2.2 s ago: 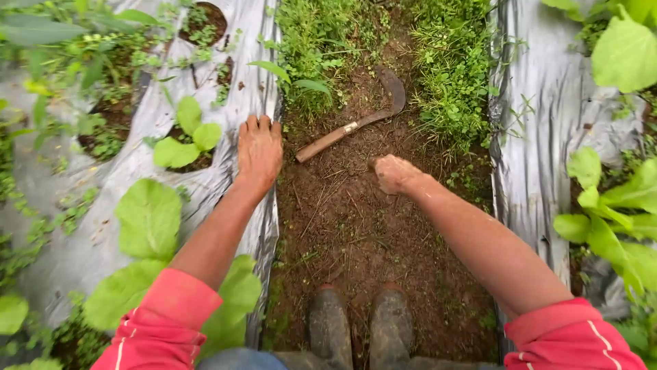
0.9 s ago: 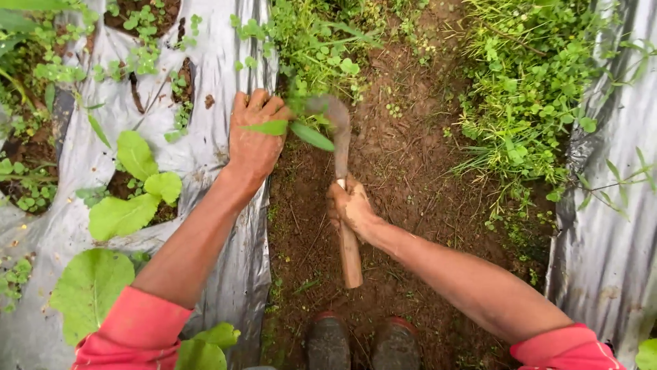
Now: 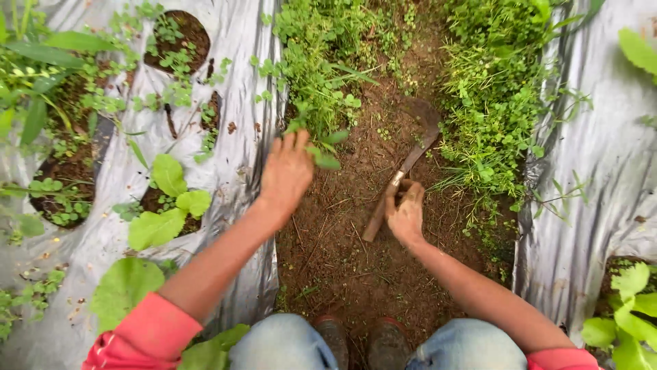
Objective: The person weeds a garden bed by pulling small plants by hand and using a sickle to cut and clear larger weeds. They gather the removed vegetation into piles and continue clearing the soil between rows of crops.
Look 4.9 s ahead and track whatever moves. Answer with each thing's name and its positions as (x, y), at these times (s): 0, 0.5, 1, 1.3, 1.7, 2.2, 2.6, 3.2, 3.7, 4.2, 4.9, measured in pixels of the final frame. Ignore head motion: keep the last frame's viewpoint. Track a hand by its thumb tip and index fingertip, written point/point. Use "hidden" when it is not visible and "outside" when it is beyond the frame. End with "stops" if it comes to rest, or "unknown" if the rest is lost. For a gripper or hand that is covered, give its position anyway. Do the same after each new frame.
large bunch of green weeds: (318, 98) (318, 98) (318, 98) (318, 98) (318, 98) (317, 108) (318, 69) (326, 106) (314, 84) stops
left hand: (294, 163)/(297, 158) (311, 138)/(309, 143) (345, 171)/(347, 177) (311, 166)/(312, 170) (315, 186)/(318, 191) (309, 195)/(310, 195) (309, 193)/(308, 195) (309, 198)/(310, 203) (304, 199)/(305, 202) stops
right hand: (392, 187)/(401, 186) (391, 155)/(390, 145) (387, 138)/(389, 132) (343, 117)/(331, 100) (381, 165)/(387, 158) (323, 153)/(322, 150) (301, 109)/(309, 90) (327, 137)/(337, 120) (308, 114)/(314, 132) (336, 121)/(334, 95) (373, 151)/(360, 139)

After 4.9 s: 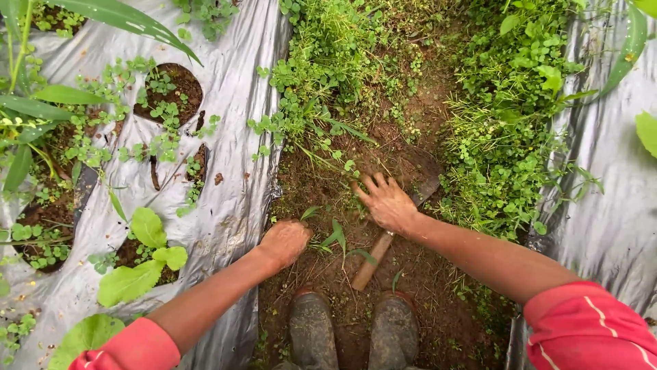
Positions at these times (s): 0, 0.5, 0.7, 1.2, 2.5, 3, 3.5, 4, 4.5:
large bunch of green weeds: (310, 132) (310, 132) (310, 132) (320, 135) (324, 179) (354, 138) (293, 110) (327, 201) (298, 140)
right hand: (371, 199)/(358, 184) (333, 175)/(315, 165) (335, 179)/(315, 169) (361, 140)/(338, 121) (343, 183)/(331, 175) (386, 146)/(365, 137) (311, 137)/(291, 116) (345, 214)/(324, 213) (321, 129)/(303, 98)

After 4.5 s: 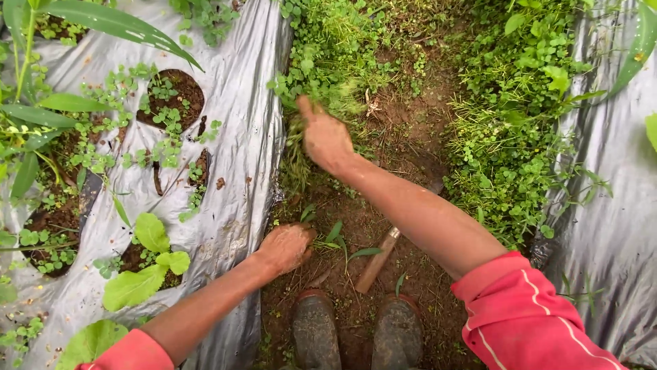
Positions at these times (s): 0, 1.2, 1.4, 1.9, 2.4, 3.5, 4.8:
large bunch of green weeds: (300, 144) (328, 180) (319, 142) (336, 189) (330, 152) (335, 208) (323, 174)
left hand: (302, 252)/(302, 246) (311, 250)/(304, 245) (311, 250)/(304, 249) (309, 254)/(307, 247) (308, 252)/(307, 244) (309, 249)/(308, 246) (331, 199)/(312, 154)
right hand: (323, 132)/(304, 102) (326, 201)/(326, 172) (333, 128)/(322, 87) (341, 205)/(316, 195) (330, 134)/(316, 129) (331, 176)/(327, 145) (328, 117)/(328, 98)

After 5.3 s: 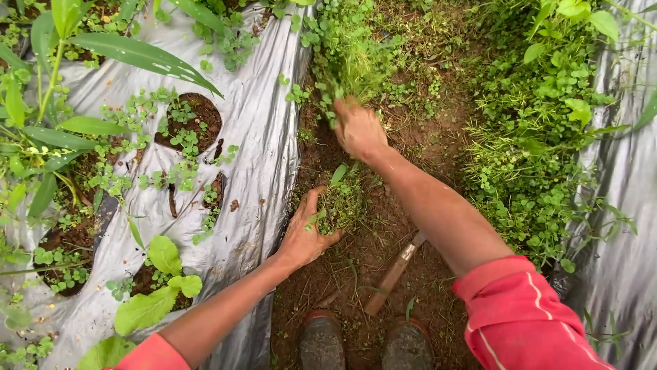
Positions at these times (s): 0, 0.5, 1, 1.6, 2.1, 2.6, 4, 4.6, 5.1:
large bunch of green weeds: (341, 203) (342, 207) (341, 208) (342, 209) (345, 217) (345, 216) (343, 228) (344, 235) (344, 237)
left hand: (340, 232)/(326, 186) (340, 235)/(327, 189) (343, 237)/(327, 189) (341, 238)/(328, 192) (342, 245)/(336, 198) (336, 248)/(331, 202) (338, 256)/(337, 210) (339, 263)/(337, 213) (337, 266)/(335, 219)
right hand: (341, 114)/(336, 114) (319, 93)/(315, 79) (336, 74)/(326, 97) (341, 111)/(335, 70) (347, 163)/(352, 148) (354, 96)/(353, 94) (334, 192)/(341, 192) (373, 158)/(357, 136) (346, 124)/(333, 109)

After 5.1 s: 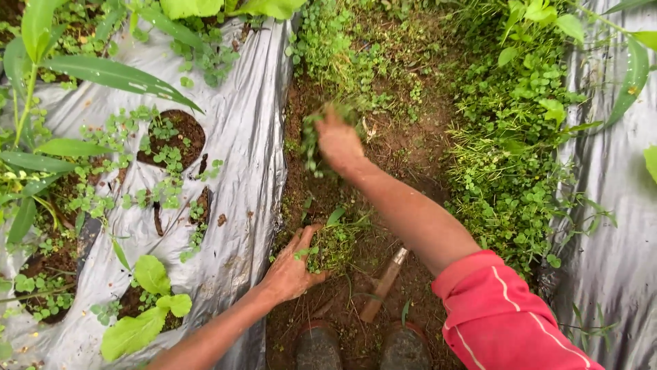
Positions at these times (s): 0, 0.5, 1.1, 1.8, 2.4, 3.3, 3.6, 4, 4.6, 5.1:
large bunch of green weeds: (333, 245) (337, 248) (346, 211) (337, 208) outside hidden hidden hidden hidden hidden
small handful of weeds: hidden hidden hidden hidden hidden outside (396, 19) (375, 9) outside outside
left hand: (327, 274)/(324, 227) (328, 279)/(328, 228) (325, 266)/(341, 210) (349, 226)/(330, 213) (366, 181)/(334, 156) (409, 179)/(346, 140) (396, 188)/(348, 138) (404, 185)/(348, 139) stops
right hand: (330, 132)/(316, 118) (357, 176)/(337, 169) (370, 211)/(338, 192) (331, 215)/(338, 192) outside (429, 10)/(425, 5) (378, 41)/(387, 34) outside (355, 21)/outside outside

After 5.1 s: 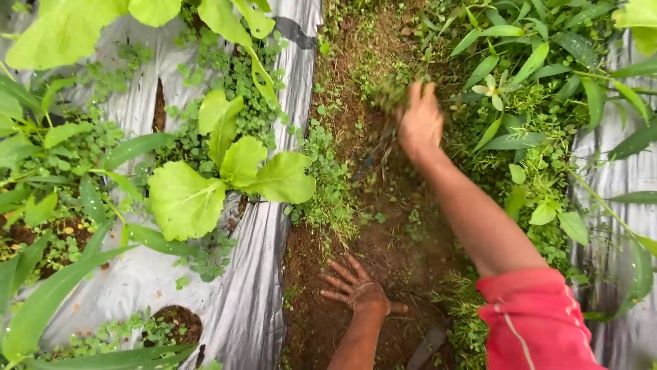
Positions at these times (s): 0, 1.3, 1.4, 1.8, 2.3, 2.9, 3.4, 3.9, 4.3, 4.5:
small handful of weeds: (393, 98) (390, 149) (366, 205) (357, 177) (358, 190) (419, 135) (354, 250) (373, 197) (386, 183) (376, 232)
left hand: (407, 309)/(346, 256) (407, 306)/(344, 257) (406, 307)/(345, 257) (408, 307)/(345, 257) (401, 309)/(349, 257) (401, 307)/(346, 254) (391, 308)/(350, 259) (403, 308)/(346, 253) (398, 309)/(346, 254) (404, 305)/(344, 253)
right hand: (407, 105)/(412, 88) (410, 162)/(402, 170) (402, 232)/(396, 243) (381, 171)/(348, 146) (364, 199)/(346, 161) (441, 153)/(431, 125) (377, 255)/(373, 255) (385, 193)/(378, 193) (397, 195)/(393, 177) (375, 246)/(376, 233)

